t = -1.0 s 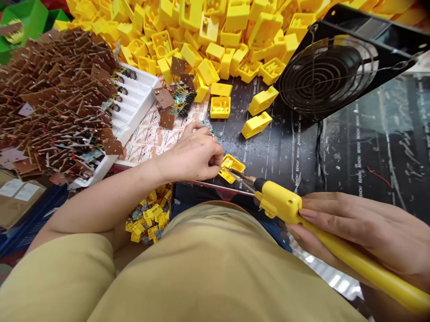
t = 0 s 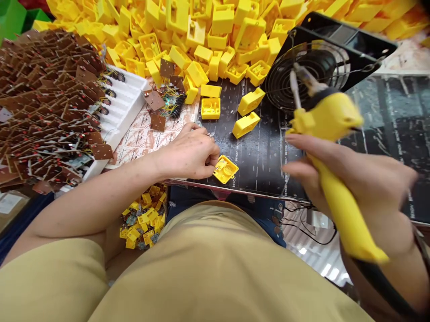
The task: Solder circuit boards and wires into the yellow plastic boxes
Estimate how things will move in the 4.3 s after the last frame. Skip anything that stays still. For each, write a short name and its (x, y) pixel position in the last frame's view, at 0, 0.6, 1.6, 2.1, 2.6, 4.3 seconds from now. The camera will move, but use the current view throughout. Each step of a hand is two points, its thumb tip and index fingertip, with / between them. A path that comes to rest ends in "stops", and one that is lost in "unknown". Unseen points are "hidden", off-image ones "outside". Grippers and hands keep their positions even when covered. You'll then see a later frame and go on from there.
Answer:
yellow soldering gun: (328, 130) (253, 120) (245, 106) (259, 133) (276, 166) (288, 160)
yellow plastic box: (246, 125) (244, 153) (228, 142) (228, 148) stops
left hand: (210, 164)/(207, 170) (218, 179)/(229, 168) (208, 132)/(209, 134) (214, 142)/(214, 144) (213, 141)/(213, 143) (205, 132)/(211, 127)
right hand: (287, 166)/(293, 143) (265, 149)/(245, 149) (222, 152)/(225, 130) unknown

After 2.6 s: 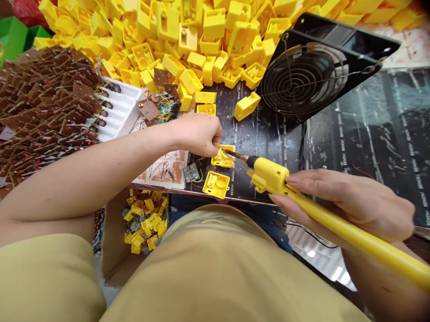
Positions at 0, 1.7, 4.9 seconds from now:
yellow soldering gun: (271, 177) (283, 170) (283, 182)
left hand: (209, 149)/(209, 151) (200, 142)/(207, 135) (212, 157)/(207, 160)
right hand: (270, 193)/(277, 189) (289, 186)/(293, 163) (289, 198)/(297, 182)

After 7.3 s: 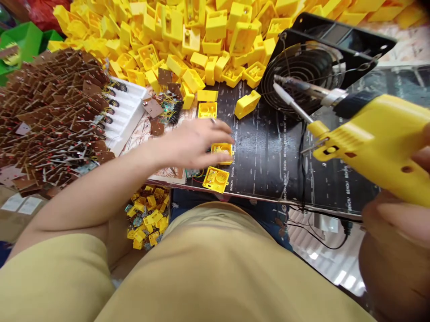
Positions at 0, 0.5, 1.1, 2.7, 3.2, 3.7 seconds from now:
yellow soldering gun: (278, 118) (279, 78) (252, 135) (251, 149) (239, 143) (246, 143)
yellow plastic box: (247, 104) (247, 104) (239, 163) hidden hidden hidden
yellow plastic box: (208, 110) (208, 110) (207, 164) (216, 171) (217, 168) (223, 168)
small green circuit board with wires: hidden hidden hidden (160, 107) (147, 79) (183, 167)
left hand: (226, 158)/(228, 148) (188, 139)/(195, 131) (207, 181)/(220, 160) (163, 111)/(157, 113) (178, 81)/(182, 61) (192, 176)/(203, 147)

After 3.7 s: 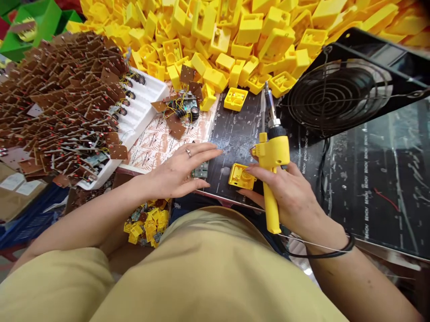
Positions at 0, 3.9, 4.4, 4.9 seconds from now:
yellow soldering gun: (273, 155) (293, 210) (320, 204) (353, 195)
yellow plastic box: (242, 176) (230, 176) stops
left hand: (209, 181)/(225, 153) (222, 165)/(218, 167) stops
right hand: (245, 186)/(246, 172) (300, 230)/(311, 220) unknown

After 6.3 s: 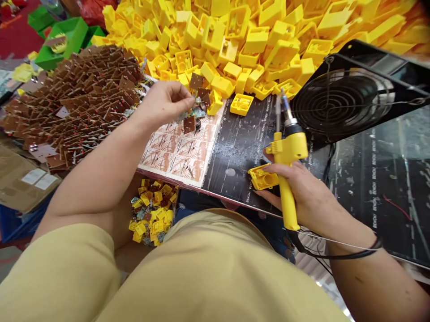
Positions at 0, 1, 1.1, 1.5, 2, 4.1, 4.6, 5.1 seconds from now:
yellow soldering gun: (288, 151) (273, 154) (282, 154) (264, 154) (249, 145) hidden hidden (300, 159)
yellow plastic box: (263, 177) (242, 177) (242, 177) (237, 176) (230, 173) (239, 172) stops
small green circuit board with wires: (193, 111) (204, 168) (205, 169) (200, 164) (207, 162) hidden hidden hidden
left hand: (195, 102)/(189, 107) (217, 163)/(223, 160) (216, 163)/(221, 162) (211, 160)/(212, 161) (216, 161)/(217, 162) (225, 165)/(221, 168) stops
right hand: (260, 190)/(264, 172) (236, 192)/(245, 172) (238, 192)/(251, 171) (233, 184)/(237, 169) (219, 178)/(226, 161) unknown

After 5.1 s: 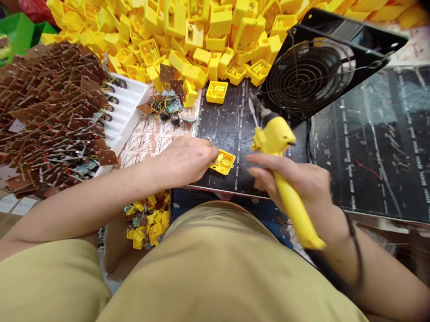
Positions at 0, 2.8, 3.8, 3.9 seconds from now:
yellow soldering gun: (274, 140) (371, 92) (267, 129) (274, 129)
yellow plastic box: (216, 92) (216, 92) (240, 158) (242, 157)
left hand: (206, 158)/(204, 161) (213, 153)/(210, 153) (209, 90)/(199, 90) (210, 98)/(201, 97)
right hand: (249, 177)/(244, 165) (281, 132)/(283, 101) (234, 179)/(241, 151) (229, 177)/(245, 147)

